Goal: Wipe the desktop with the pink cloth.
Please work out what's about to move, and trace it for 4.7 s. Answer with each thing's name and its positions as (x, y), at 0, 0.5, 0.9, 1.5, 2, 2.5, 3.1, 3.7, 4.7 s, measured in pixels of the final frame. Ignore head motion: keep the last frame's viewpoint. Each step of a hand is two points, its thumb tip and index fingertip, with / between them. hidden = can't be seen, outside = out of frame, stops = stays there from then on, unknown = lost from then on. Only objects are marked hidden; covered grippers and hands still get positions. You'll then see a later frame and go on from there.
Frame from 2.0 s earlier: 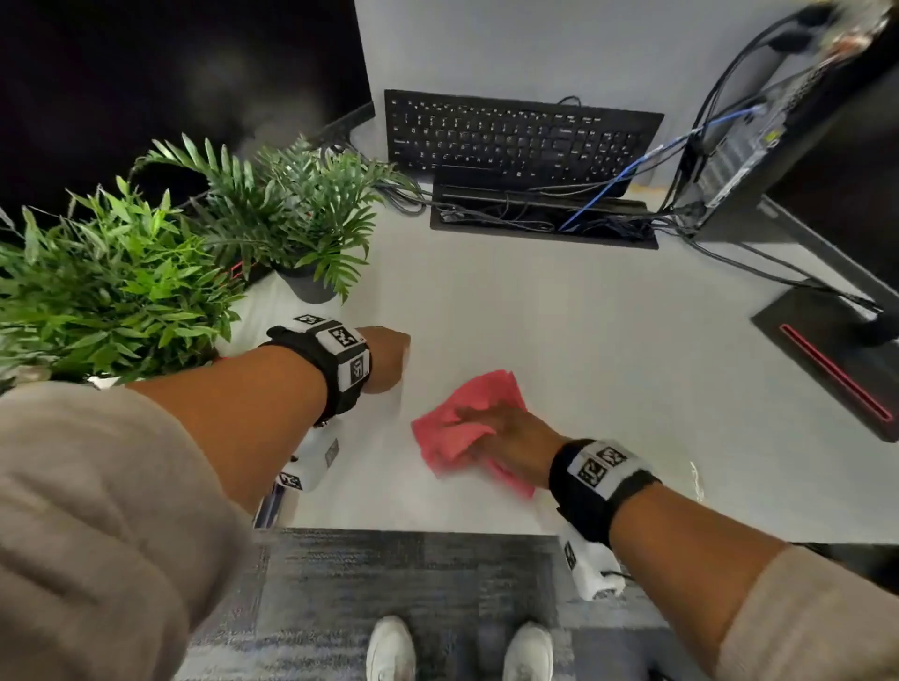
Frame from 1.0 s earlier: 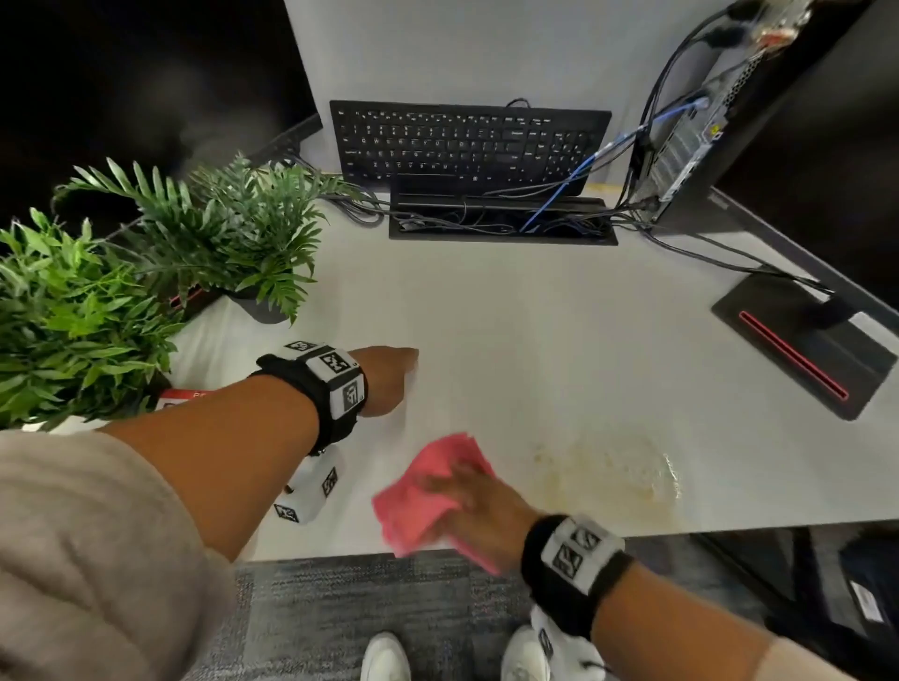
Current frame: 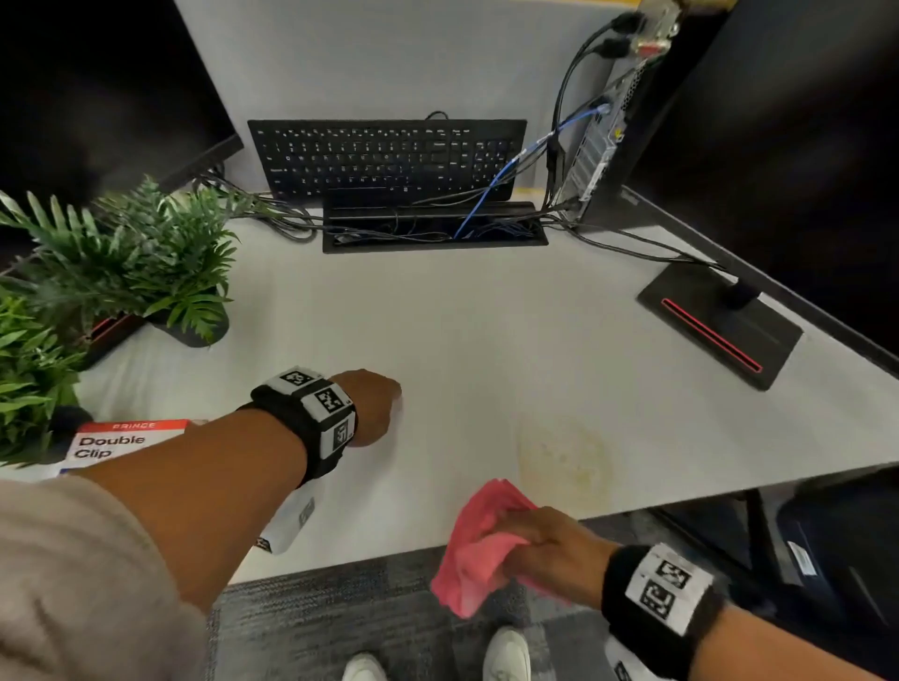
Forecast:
pink cloth: (480, 545) (528, 381) (500, 533) (466, 481) (562, 341) (590, 476) (553, 510) (606, 430) (529, 540)
left hand: (379, 406)/(391, 391) (375, 410)/(391, 399) (374, 415)/(388, 404) (412, 456)/(405, 407) (469, 422)/(460, 354) (469, 423)/(461, 356) (473, 426)/(465, 369) (473, 424)/(464, 372) (498, 437)/(489, 363)
right hand: (487, 563)/(471, 564) (511, 375)/(513, 393) (516, 525)/(495, 528) (465, 518)/(443, 485) (550, 339)/(547, 348) (590, 458)/(580, 482) (557, 552)/(537, 505) (582, 470)/(577, 427) (560, 553)/(538, 532)

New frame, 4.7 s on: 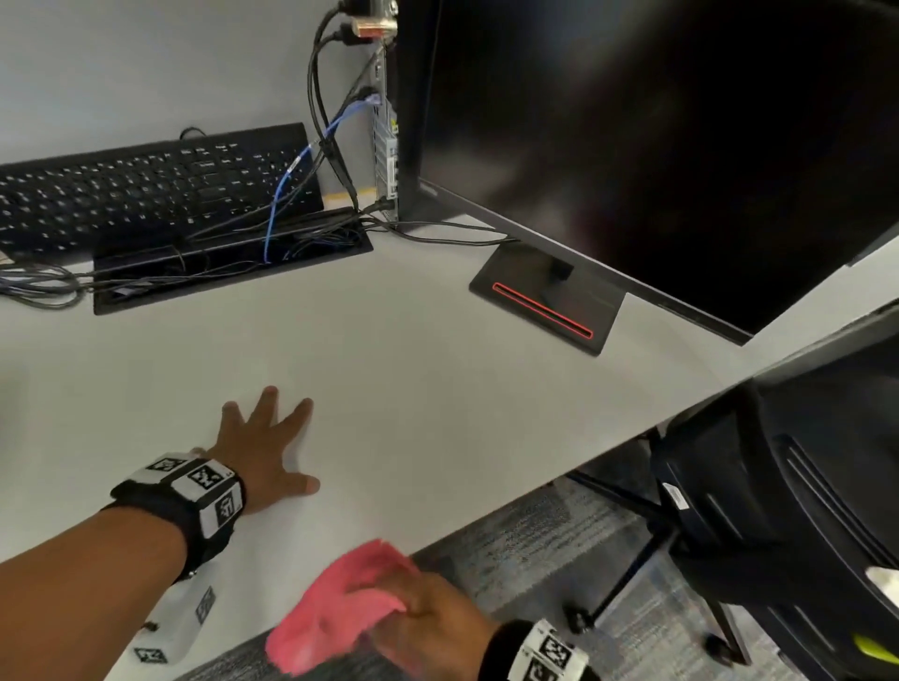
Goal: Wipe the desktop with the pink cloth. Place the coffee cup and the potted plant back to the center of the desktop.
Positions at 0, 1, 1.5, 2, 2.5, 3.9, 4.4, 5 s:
pink cloth: (340, 604) (347, 537) hidden hidden hidden hidden hidden hidden
coffee cup with black lid: hidden outside outside outside outside (188, 267) stops
left hand: (321, 483)/(307, 399) (214, 495)/(222, 478) outside outside outside (197, 274)/(142, 252) (168, 275)/(113, 246) outside
right hand: (372, 610)/(356, 587) (265, 559)/(298, 547) outside outside outside (201, 293)/(181, 246) (226, 277)/(217, 247) outside

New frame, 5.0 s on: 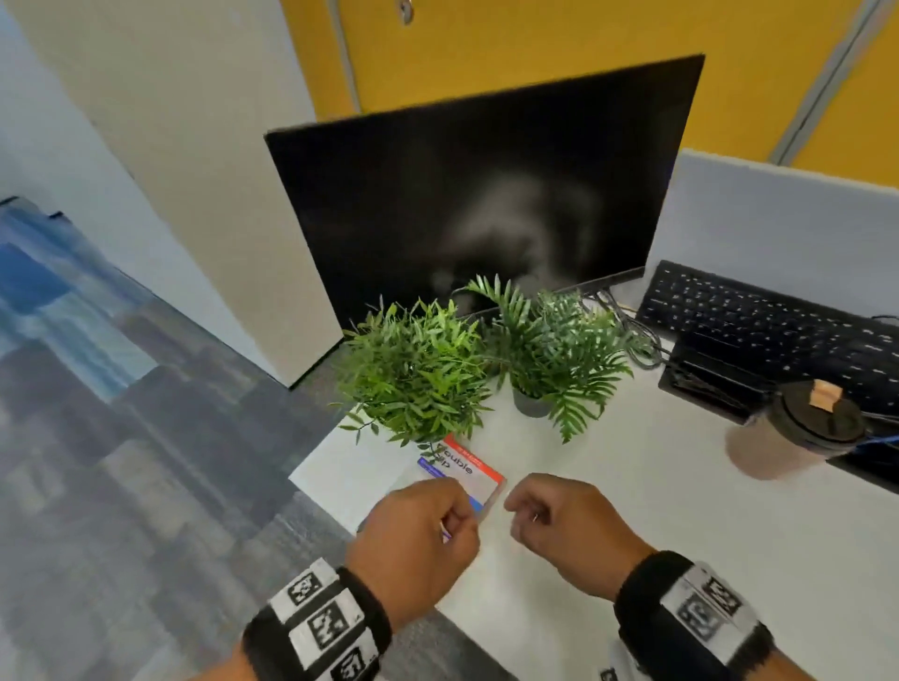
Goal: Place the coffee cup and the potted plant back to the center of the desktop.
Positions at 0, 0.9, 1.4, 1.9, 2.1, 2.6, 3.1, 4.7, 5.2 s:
bushy light green potted plant: (416, 374) (422, 372) (620, 433) outside outside outside outside outside outside
dark green potted fern: (559, 351) (559, 351) (559, 351) (559, 351) (559, 351) (559, 351) (559, 351) hidden (678, 348)
left hand: (468, 527)/(460, 528) (397, 431)/(395, 410) unknown
right hand: (517, 524)/(507, 519) (442, 415)/(451, 398) unknown

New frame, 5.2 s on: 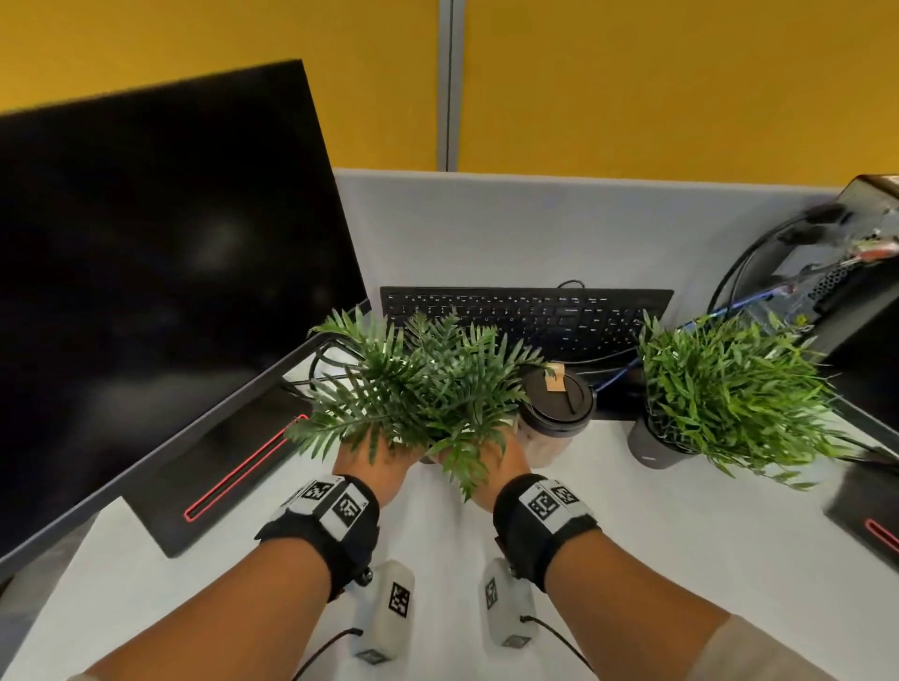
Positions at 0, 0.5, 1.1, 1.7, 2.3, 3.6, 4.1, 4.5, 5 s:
coffee cup with black lid: (552, 411) (552, 411) (531, 408) (524, 407) (515, 411) stops
Double Clip box: outside outside outside outside outside (277, 551) stops
small blue staples box: outside outside outside outside outside (255, 628) stops
notebook with pen-print cover: outside outside outside outside outside outside outside outside (605, 579)
left hand: (404, 445)/(419, 483) (421, 481)/(424, 443) (407, 459)/(423, 416) (442, 461)/(403, 438) outside (220, 647)/(232, 594) outside outside (568, 600)/(578, 584)
right hand: (478, 420)/(456, 425) (517, 484)/(503, 461) (499, 454)/(529, 408) (506, 456)/(535, 414) outside (309, 587)/(307, 544) outside outside (637, 581)/(631, 560)

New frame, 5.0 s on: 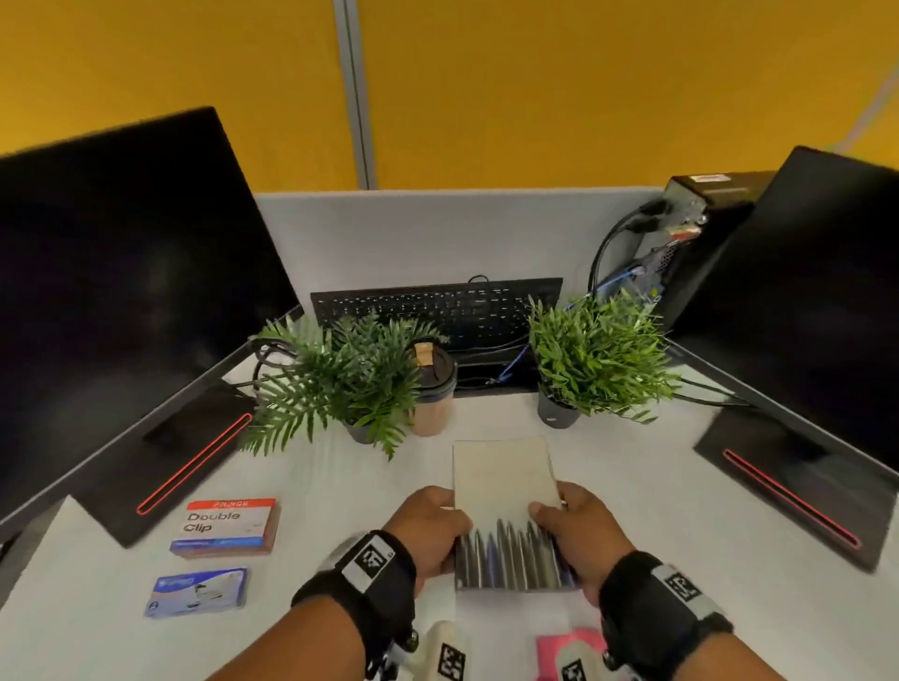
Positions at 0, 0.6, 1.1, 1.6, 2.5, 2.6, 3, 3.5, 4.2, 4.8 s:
Double Clip box: (226, 527) (226, 527) (226, 527) (226, 527) (246, 519) (266, 508) (403, 463) (415, 457) (421, 451) (421, 451)
small blue staples box: (197, 593) (197, 593) (197, 593) (197, 593) (197, 593) (197, 593) (197, 593) (197, 593) (197, 593) (309, 555)
notebook with pen-print cover: (508, 514) (507, 453) (506, 440) stops
left hand: (468, 527)/(478, 515) (496, 520)/(478, 487) (493, 498)/(479, 472) (463, 495)/(440, 460) (210, 545)/(200, 515) (230, 540)/(220, 504) (381, 499)/(376, 460) (405, 488)/(399, 458) (328, 514)/(324, 478) (280, 583)/(289, 541)
right hand: (529, 510)/(527, 496) (530, 515)/(538, 469) (526, 496)/(536, 455) (531, 490)/(533, 468) (240, 579)/(259, 520) (255, 572)/(278, 511) (409, 505)/(419, 455) (432, 488)/(434, 446) (444, 482)/(433, 466) (333, 624)/(330, 554)

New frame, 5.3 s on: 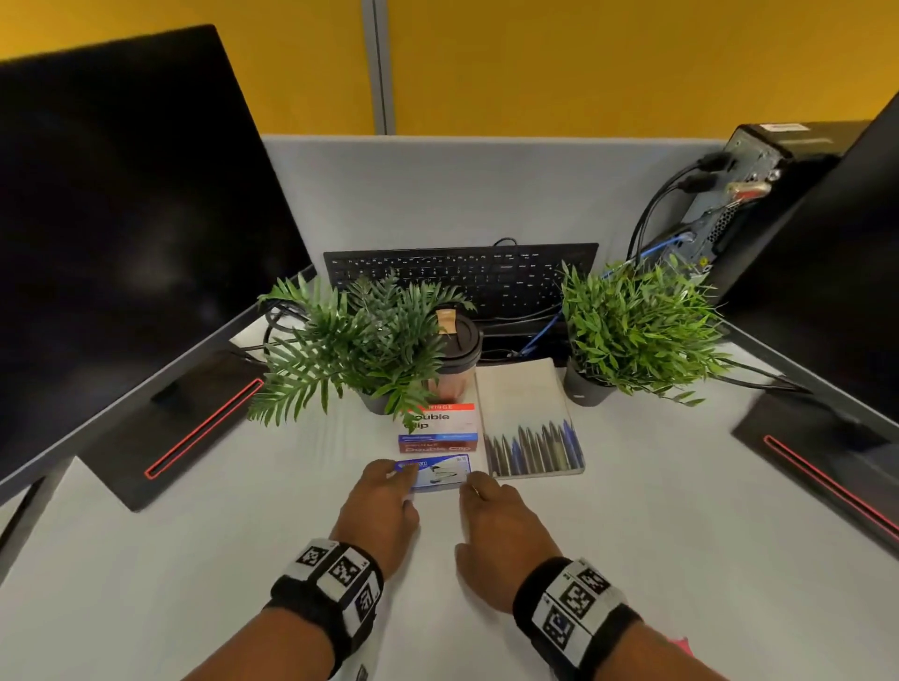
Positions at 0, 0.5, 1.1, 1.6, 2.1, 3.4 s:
pink cloth: (681, 647) (681, 647) (681, 647) outside outside outside
left hand: (410, 500)/(414, 465) (425, 491)/(430, 449) (412, 524)/(419, 481) (456, 680)/(496, 633) outside outside/(843, 603)
right hand: (461, 537)/(460, 476) (521, 512)/(516, 448) (573, 536)/(553, 504) outside outside (875, 637)/(867, 572)

